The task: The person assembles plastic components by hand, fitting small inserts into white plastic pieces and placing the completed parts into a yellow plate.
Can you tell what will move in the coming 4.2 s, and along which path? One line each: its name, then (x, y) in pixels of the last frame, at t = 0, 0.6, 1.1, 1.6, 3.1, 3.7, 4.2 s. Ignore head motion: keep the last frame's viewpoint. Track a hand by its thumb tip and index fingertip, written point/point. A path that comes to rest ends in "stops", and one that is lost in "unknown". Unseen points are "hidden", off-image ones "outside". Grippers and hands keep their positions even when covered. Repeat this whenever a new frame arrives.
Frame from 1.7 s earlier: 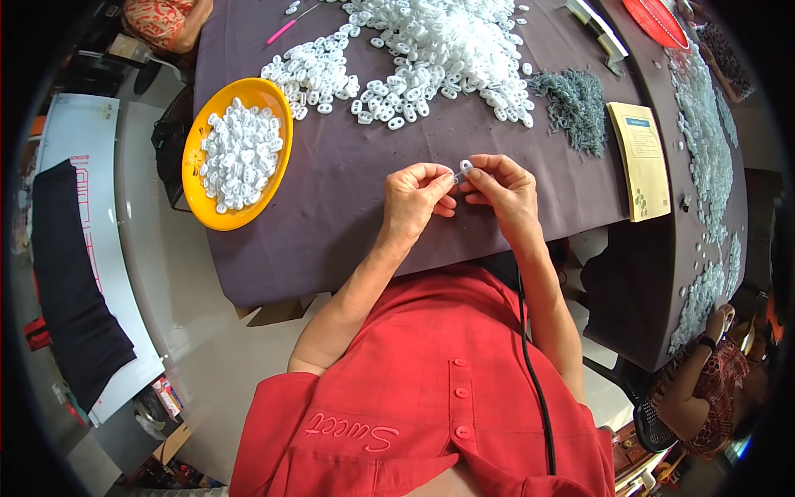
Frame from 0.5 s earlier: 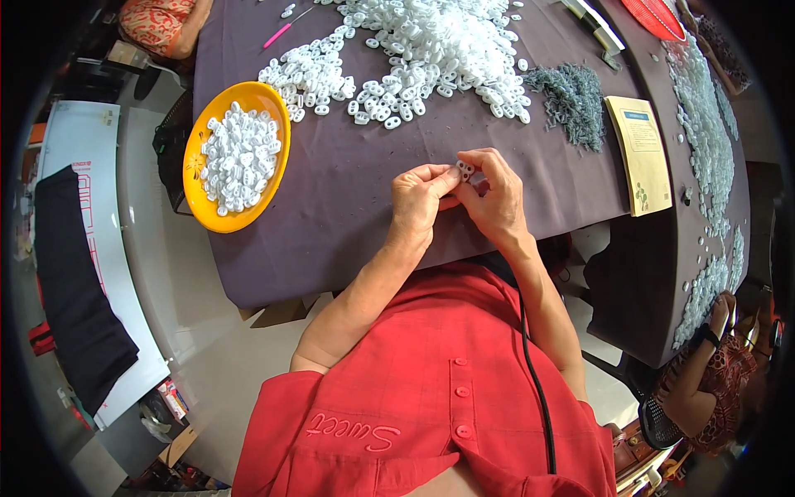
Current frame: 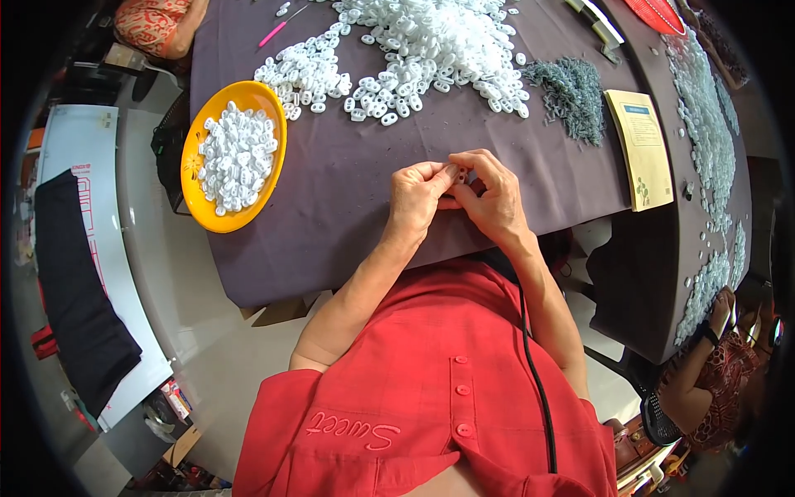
white oval two-hole plastic piece: (462, 175) (461, 176) (461, 177) (461, 178) (375, 167) (332, 157) hidden
left hand: (452, 163)/(462, 170) (449, 164)/(460, 171) (452, 168)/(461, 171) (452, 169)/(461, 174) (367, 161)/(377, 165) (321, 155)/(334, 156) (238, 161)/(244, 165)
right hand: (461, 181)/(457, 162) (458, 183)/(455, 163) (461, 183)/(457, 164) (460, 184)/(458, 167) (572, 148)/(572, 142) (585, 144)/(588, 144) (585, 145)/(587, 143)

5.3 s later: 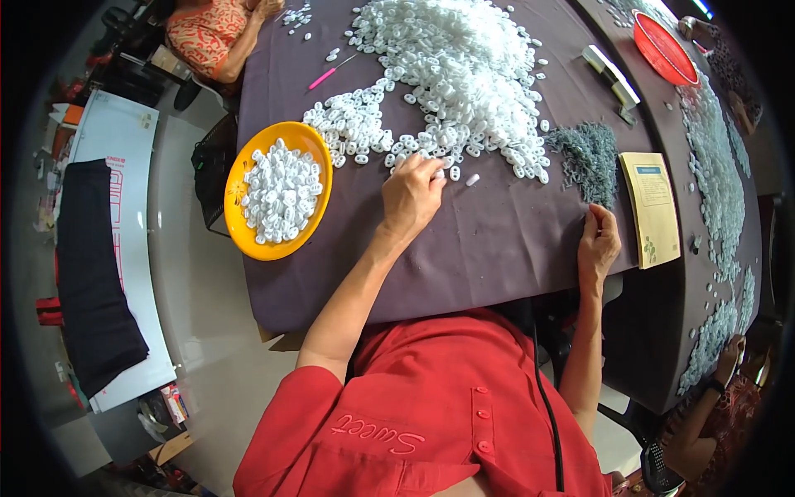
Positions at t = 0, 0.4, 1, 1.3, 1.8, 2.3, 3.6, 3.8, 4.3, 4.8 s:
small white plastic insert: hidden (439, 177) (472, 223) (476, 233) stops
left hand: (441, 175)/(440, 165) (435, 183)/(434, 174) (471, 219)/(472, 215) (472, 229)/(475, 223) (476, 237)/(476, 232) stops
right hand: (593, 212)/(595, 205) (594, 211)/(596, 204) (503, 227)/(500, 224) (485, 233)/(484, 230) (489, 233)/(489, 228) (484, 239)/(483, 234) (483, 240)/(487, 227) (486, 240)/(488, 230) (481, 242)/(482, 233) (480, 240)/(478, 240)

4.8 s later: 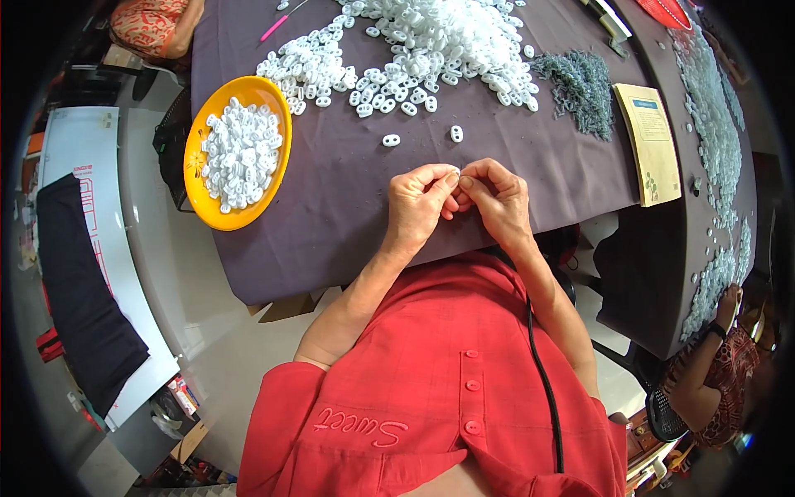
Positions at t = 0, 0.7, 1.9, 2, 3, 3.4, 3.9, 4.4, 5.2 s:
white oval two-hole plastic piece: (456, 134) (456, 131) (455, 163) (455, 164) (465, 164) (464, 166) (463, 167) (462, 173) (467, 175)
small white plastic insert: (456, 173) (441, 165) (451, 171) (451, 171) hidden hidden hidden hidden hidden
left hand: (454, 172)/(461, 173) (435, 163)/(439, 162) (449, 165)/(454, 163) (449, 166)/(454, 163) (453, 163)/(459, 163) (451, 165)/(458, 164) (455, 160)/(462, 164) stops
right hand: (465, 177)/(462, 177) (461, 137)/(469, 128) (463, 163)/(459, 154) (463, 163)/(458, 155) (471, 176)/(466, 152) (469, 175)/(467, 154) (466, 176)/(464, 151) (462, 182)/(462, 159) (466, 179)/(463, 159)

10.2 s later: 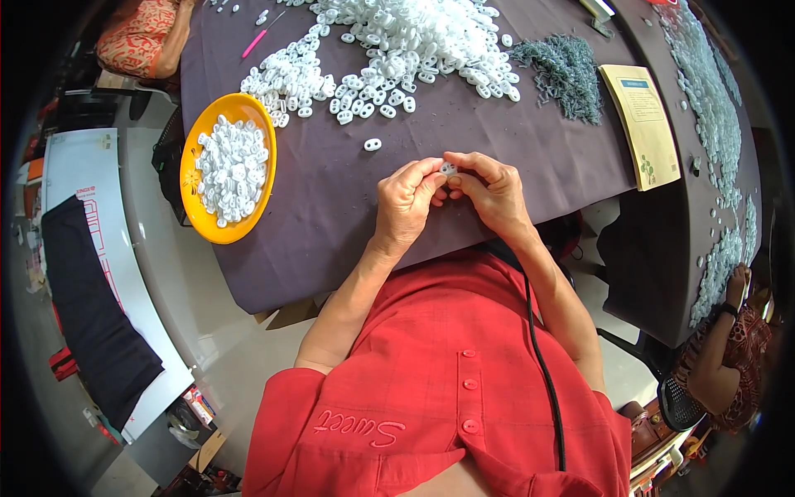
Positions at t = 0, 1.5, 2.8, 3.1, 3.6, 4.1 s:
white oval two-hole plastic piece: (448, 169) (429, 167) hidden hidden hidden hidden
left hand: (440, 173)/(441, 163) (424, 165)/(425, 157) (230, 172)/(230, 164) (324, 144)/(319, 139) (363, 87)/(361, 80) (366, 94)/(366, 93)
right hand: (457, 176)/(447, 158) (464, 172)/(456, 156) (552, 109)/(554, 108) (548, 114)/(551, 114) (544, 119)/(544, 113) (543, 119)/(543, 114)

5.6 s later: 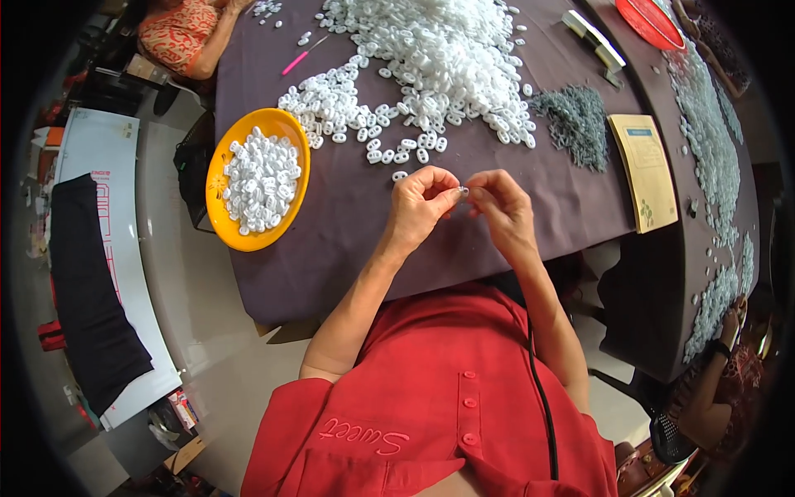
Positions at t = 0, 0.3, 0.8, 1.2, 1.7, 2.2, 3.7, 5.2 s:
white oval two-hole plastic piece: (400, 176) (400, 176) (400, 176) (400, 176) (400, 176) (400, 176) (403, 186) (468, 201)
small white plastic insert: (463, 190) (465, 196) (465, 202) (465, 202) (467, 203) hidden (395, 202) (459, 209)
left hand: (458, 189)/(456, 188) (463, 199)/(464, 197) (459, 200)/(465, 200) (462, 202)/(465, 203) (466, 204)/(469, 202) (465, 205)/(469, 204) (387, 203)/(391, 201) (456, 205)/(456, 205)
right hand: (477, 189)/(475, 186) (472, 197)/(469, 193) (473, 201)/(467, 191) (472, 204)/(470, 194) (476, 209)/(472, 201) (476, 208)/(471, 205) (411, 182)/(411, 173) (474, 199)/(463, 189)

